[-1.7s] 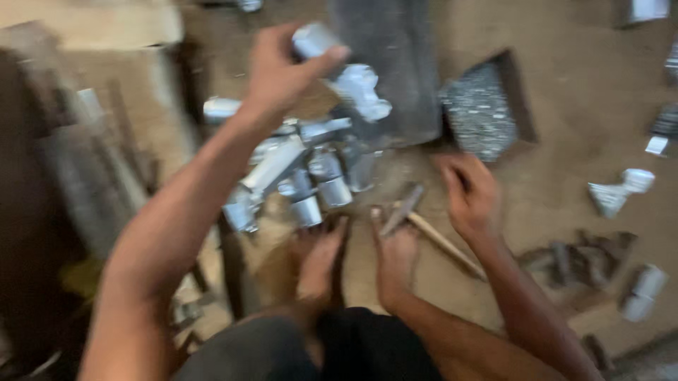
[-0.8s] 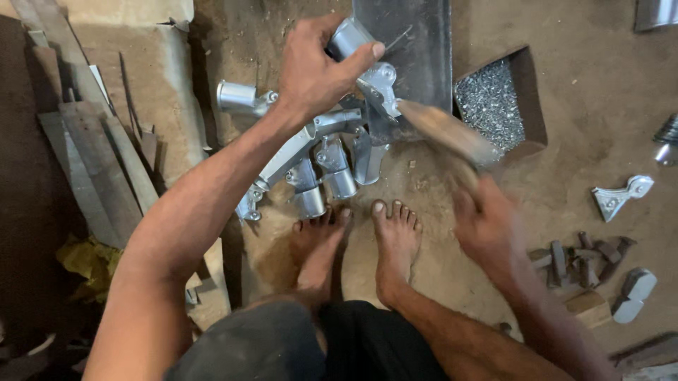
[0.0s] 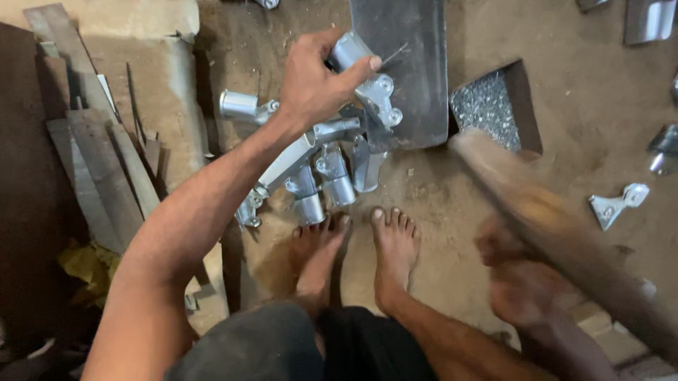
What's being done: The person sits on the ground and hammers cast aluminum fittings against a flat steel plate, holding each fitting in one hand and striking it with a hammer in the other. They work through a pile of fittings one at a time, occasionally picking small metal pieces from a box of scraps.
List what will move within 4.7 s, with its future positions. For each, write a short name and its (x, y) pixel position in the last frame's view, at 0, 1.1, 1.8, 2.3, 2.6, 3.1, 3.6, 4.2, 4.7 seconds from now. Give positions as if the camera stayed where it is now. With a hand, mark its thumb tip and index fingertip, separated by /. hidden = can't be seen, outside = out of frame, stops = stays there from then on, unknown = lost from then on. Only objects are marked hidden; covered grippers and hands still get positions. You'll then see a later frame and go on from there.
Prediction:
wooden-handled hammer: (551, 238) (425, 224) (420, 218) (470, 174) (442, 152) (459, 153) (463, 179) (441, 186) (423, 224)
aluminum socket fitting: (369, 79) (353, 97) (374, 104) (379, 103) (378, 104) (378, 105) (377, 97) (373, 85) outside
left hand: (378, 59)/(357, 60) (361, 85)/(351, 87) (382, 90)/(368, 91) (391, 91)/(370, 87) (391, 90)/(371, 83) (391, 90)/(369, 87) (388, 77)/(372, 75) (388, 62)/(370, 65) outside
right hand: (468, 231)/(461, 221) (417, 142)/(418, 134) (417, 239)/(435, 217) (463, 232)/(464, 229) (462, 208)/(470, 209) (462, 204)/(470, 202) (453, 209)/(474, 199) (451, 222)/(460, 227) (456, 225)/(456, 217)

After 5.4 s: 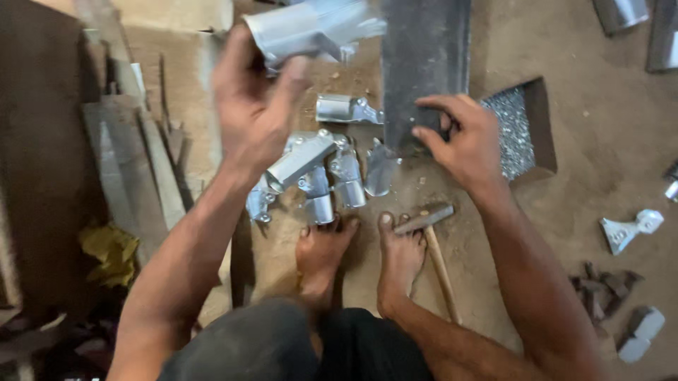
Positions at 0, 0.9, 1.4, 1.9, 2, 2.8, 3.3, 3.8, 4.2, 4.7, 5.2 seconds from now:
wooden-handled hammer: (429, 233) (475, 173) (489, 191) (461, 154) (481, 207) (427, 236) (431, 236) (431, 236) (472, 214) (509, 187) (528, 216)
aluminum socket fitting: (312, 32) (405, 103) (408, 105) (406, 105) (406, 103) (396, 93) (384, 89) (386, 101) stops
left hand: (299, 71)/(290, 55) (387, 113)/(392, 109) (390, 119)/(388, 114) (388, 119)/(385, 114) (388, 115)/(386, 109) (383, 97)/(384, 97) (370, 88)/(374, 91) (371, 103)/(375, 101) (369, 116)/(366, 111) (370, 114)/(369, 108) (370, 112)/(364, 107)
right hand: (422, 151)/(427, 125) (479, 237)/(483, 244) (472, 212)/(479, 207) (467, 213)/(477, 218) (476, 222)/(492, 221) (454, 250)/(455, 253) (457, 153)/(462, 148) (428, 253)/(449, 248) (467, 268)/(481, 253) (491, 224)/(494, 219) (488, 233)/(501, 221)

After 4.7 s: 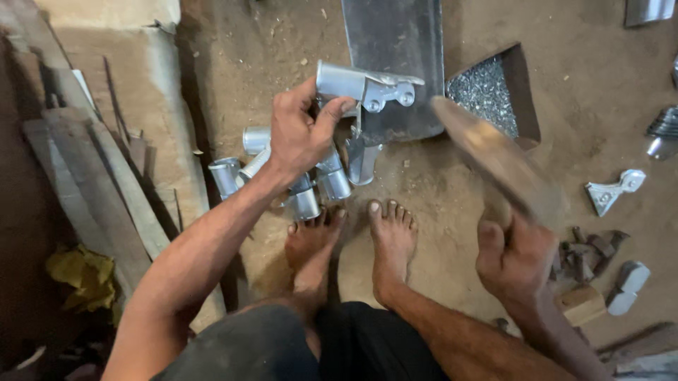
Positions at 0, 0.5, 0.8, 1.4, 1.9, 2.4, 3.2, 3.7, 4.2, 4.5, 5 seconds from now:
wooden-handled hammer: (493, 164) (514, 192) (487, 147) (413, 211) (413, 211) (413, 211) (413, 211) (413, 211) (422, 206) (459, 165) (428, 132)
aluminum socket fitting: (364, 87) (363, 87) (364, 83) (366, 51) (341, 52) (358, 68) (348, 56) (359, 69) (362, 75) stops
left hand: (343, 100)/(343, 94) (344, 98)/(337, 94) (345, 95)/(342, 91) (380, 15)/(365, 14) (355, 14)/(336, 18) (368, 46)/(353, 49) (360, 19)/(341, 25) (365, 38)/(351, 44) (368, 58)/(355, 53) stops
right hand: (478, 203)/(481, 196) (475, 212)/(487, 198) (456, 196)/(461, 196) (445, 211)/(445, 204) (393, 152)/(410, 125) (430, 214)/(435, 204) (399, 121)/(400, 110) (425, 185)/(430, 177) (442, 249)/(454, 248) (463, 222)/(472, 199) (451, 206)/(460, 213)

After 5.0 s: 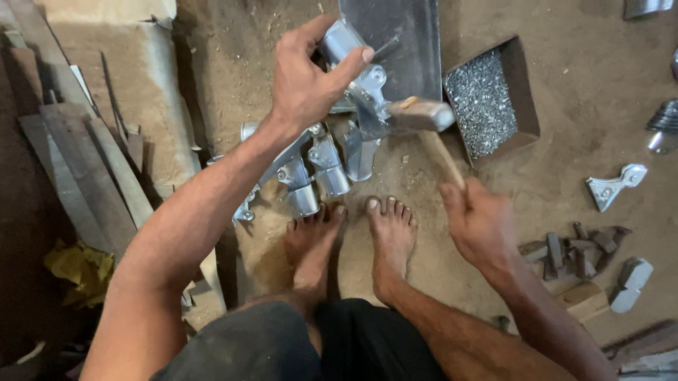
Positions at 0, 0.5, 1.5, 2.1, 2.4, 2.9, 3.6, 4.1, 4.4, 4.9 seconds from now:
wooden-handled hammer: (427, 127) (602, 288) (419, 209) (419, 210) (450, 189) (459, 168) (592, 271) (422, 215) stops
aluminum socket fitting: (358, 70) (360, 66) (343, 84) (361, 87) (365, 87) (364, 87) (359, 65) (343, 46) outside outside
aluminum socket fitting: (342, 106) (342, 106) (342, 106) (342, 106) (342, 106) (342, 106) (342, 106) (342, 106) (342, 106) (298, 70)
left hand: (366, 52)/(349, 46) (369, 49)/(351, 46) (357, 53)/(344, 56) (373, 67)/(357, 68) (376, 75)/(354, 68) (376, 69)/(356, 64) (372, 41)/(355, 34) (343, 2)/(329, 11) outside (300, 50)/(276, 37)
right hand: (451, 202)/(460, 209) (521, 284)/(497, 246) (413, 128)/(417, 118) (432, 246)/(443, 228) (461, 235)/(470, 223) (460, 197)/(466, 196) (466, 235)/(465, 222) (457, 223)/(457, 225) (451, 204)/(449, 199) (442, 190)/(439, 180)

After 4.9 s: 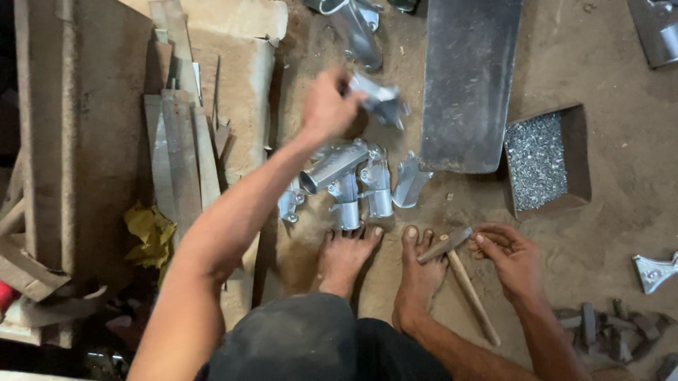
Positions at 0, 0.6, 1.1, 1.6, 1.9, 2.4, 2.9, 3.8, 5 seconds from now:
wooden-handled hammer: (453, 259) (453, 259) (452, 258) (505, 202) (484, 161) (518, 247) (472, 155) (459, 251) (496, 162)
aluminum socket fitting: (376, 98) (416, 45) (437, 91) (444, 118) (446, 122) (443, 121) (441, 109) (427, 104) (428, 122)
left hand: (377, 82)/(358, 68) (395, 51)/(387, 38) (419, 98)/(422, 100) (422, 131)/(426, 124) (422, 136)/(427, 130) (420, 133)/(424, 127) (419, 121)/(423, 111) (412, 109)/(411, 102) (408, 132)/(407, 121)
right hand: (478, 236)/(476, 225) (460, 169)/(462, 160) (450, 271)/(469, 258) (501, 266)/(504, 262) (499, 232)/(507, 234) (500, 247)/(526, 244) (484, 228)/(490, 225) (466, 165)/(482, 163) (511, 252)/(518, 258)

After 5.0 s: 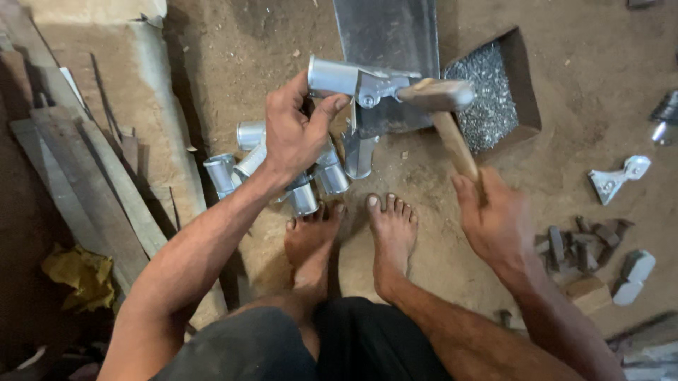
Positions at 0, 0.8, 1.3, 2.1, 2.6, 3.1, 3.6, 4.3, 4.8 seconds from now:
wooden-handled hammer: (442, 109) (579, 213) (424, 200) (410, 209) (410, 206) (446, 139) (449, 152) (486, 185) (428, 182)
aluminum socket fitting: (358, 83) (358, 80) (365, 61) (341, 45) (354, 61) stops
left hand: (342, 97)/(339, 85) (341, 95)/(336, 82) (358, 45)/(351, 46) (357, 2)/outside (364, 40)/(352, 29) (362, 44)/(350, 23) (364, 45)/(352, 17) (365, 43)/(351, 20) (368, 43)/(351, 34)
right hand: (473, 198)/(480, 201) (467, 240)/(472, 235) (450, 222)/(452, 219) (396, 126)/(407, 109) (426, 244)/(438, 228) (465, 200)/(472, 202) (462, 204)/(472, 207) (448, 201)/(459, 195) (445, 215)/(454, 213)

